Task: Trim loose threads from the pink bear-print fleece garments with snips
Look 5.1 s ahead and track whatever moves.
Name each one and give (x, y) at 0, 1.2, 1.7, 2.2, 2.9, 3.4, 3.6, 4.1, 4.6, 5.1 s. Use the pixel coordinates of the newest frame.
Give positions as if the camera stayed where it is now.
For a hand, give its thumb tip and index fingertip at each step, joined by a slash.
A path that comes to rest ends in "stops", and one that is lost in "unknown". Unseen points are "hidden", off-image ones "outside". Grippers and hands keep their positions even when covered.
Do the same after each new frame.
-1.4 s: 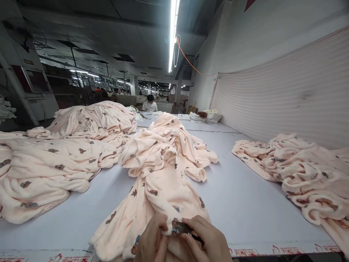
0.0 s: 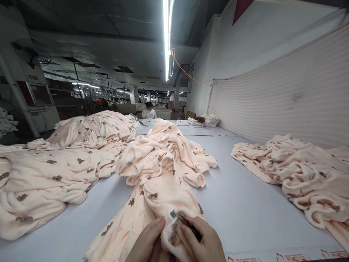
black thread snips: (189, 226) (191, 230) (215, 213) outside (207, 247) (202, 244) (200, 244) (201, 239) (204, 226) (202, 233)
left hand: (169, 217)/(182, 216) (175, 220)/(181, 225) (187, 210)/(190, 213) (181, 197)/(185, 194) (176, 245)/(178, 255) (176, 242)/(177, 231) (176, 241)/(178, 239) (173, 241)/(178, 244) (180, 223)/(181, 217) (181, 220)/(182, 216)
right hand: (183, 228)/(178, 219) (187, 229)/(182, 218) (207, 210)/(206, 217) (194, 258)/(190, 256) (201, 252)/(194, 238) (202, 250)/(192, 237) (197, 251)/(190, 237) (195, 239)/(188, 235) (198, 226)/(196, 221) (200, 234)/(194, 223)

